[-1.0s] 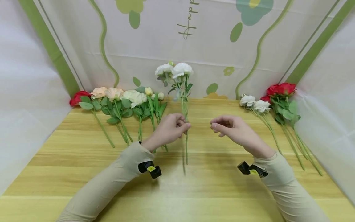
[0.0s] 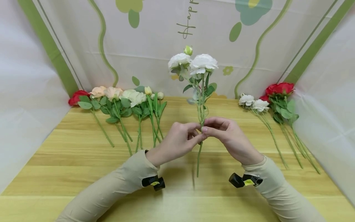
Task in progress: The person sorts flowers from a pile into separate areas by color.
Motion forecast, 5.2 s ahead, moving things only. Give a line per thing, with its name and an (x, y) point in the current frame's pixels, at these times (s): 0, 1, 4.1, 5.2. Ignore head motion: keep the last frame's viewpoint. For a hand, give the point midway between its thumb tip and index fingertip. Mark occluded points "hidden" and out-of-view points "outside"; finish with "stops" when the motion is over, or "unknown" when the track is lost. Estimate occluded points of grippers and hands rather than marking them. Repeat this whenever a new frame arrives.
white ranunculus spray: (200, 99) (221, 89) (270, 111) (269, 111)
left hand: (207, 136) (195, 133) (153, 137) (150, 128)
right hand: (203, 128) (226, 119) (275, 122) (205, 134)

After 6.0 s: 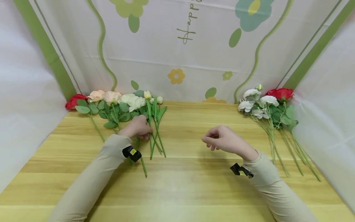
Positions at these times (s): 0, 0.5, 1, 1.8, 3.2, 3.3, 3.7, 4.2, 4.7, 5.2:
pale yellow tulip: (150, 120) (152, 111) (168, 96) (182, 95) (237, 119) (239, 122) stops
left hand: (149, 134) (152, 124) (172, 119) (187, 126) (173, 115) (174, 116) (175, 120) (164, 123) (155, 129) (155, 130)
right hand: (204, 142) (204, 139) (202, 123) (186, 141) (246, 141) (250, 143) (249, 146) (243, 137) (218, 135) (211, 140)

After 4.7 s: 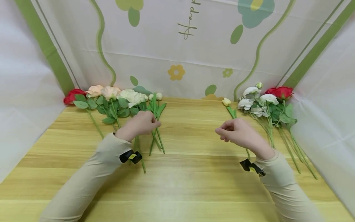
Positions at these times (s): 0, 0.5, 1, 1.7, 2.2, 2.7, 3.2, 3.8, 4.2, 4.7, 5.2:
white tulip: (155, 113) (155, 113) (156, 121) (160, 117) (176, 102) (192, 103) (199, 108) (202, 111) (202, 113) (213, 107) (241, 116)
left hand: (155, 127) (155, 127) (156, 133) (158, 123) (176, 116) (190, 127) (194, 133) (195, 138) (193, 138) (179, 132) (175, 131)
right hand: (217, 133) (210, 137) (209, 139) (210, 139) (202, 125) (194, 118) (194, 120) (194, 123) (194, 124) (210, 121) (241, 119)

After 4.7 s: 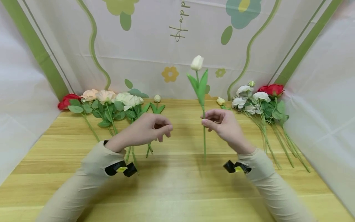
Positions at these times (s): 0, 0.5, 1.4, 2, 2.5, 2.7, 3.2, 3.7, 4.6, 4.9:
white tulip: (202, 105) (231, 113) (232, 120) (231, 119) (232, 114) stops
white tulip: (144, 110) (144, 110) (144, 110) (144, 110) (144, 110) (144, 110) (144, 110) (147, 118) (152, 120) (156, 116)
left hand: (172, 131) (168, 130) (167, 134) (166, 136) (154, 127) (146, 126) (145, 130) (143, 128) (143, 128) (150, 128)
right hand: (202, 120) (234, 117) (239, 119) (237, 123) (226, 122) (222, 122) (213, 128) (212, 129) (211, 131) (209, 131)

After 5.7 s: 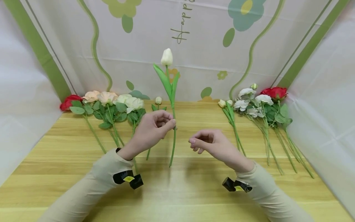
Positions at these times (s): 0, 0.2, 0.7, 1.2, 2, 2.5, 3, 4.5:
white tulip: (173, 106) (176, 105) (178, 111) (182, 113) (183, 116) (210, 105) (239, 114) (234, 122)
left hand: (175, 123) (177, 124) (181, 129) (184, 131) (185, 132) (168, 127) (158, 129) (154, 137)
right hand: (190, 142) (183, 141) (180, 142) (183, 142) (183, 144) (211, 129) (241, 124) (239, 131)

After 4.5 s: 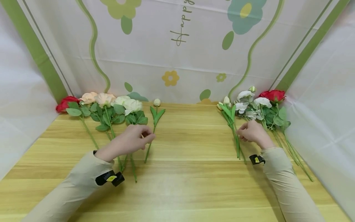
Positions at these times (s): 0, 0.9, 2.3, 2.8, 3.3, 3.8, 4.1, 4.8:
cream rose with leaves: (133, 119) (133, 121) (152, 100) (166, 105) (168, 107) (179, 104) (197, 104) (212, 117)
left hand: (153, 139) (128, 142) (155, 126) (169, 137) (171, 141) (167, 134) (161, 130) (160, 137)
right hand: (238, 133) (229, 133) (200, 135) (174, 152) (167, 153) (178, 145) (197, 134) (217, 138)

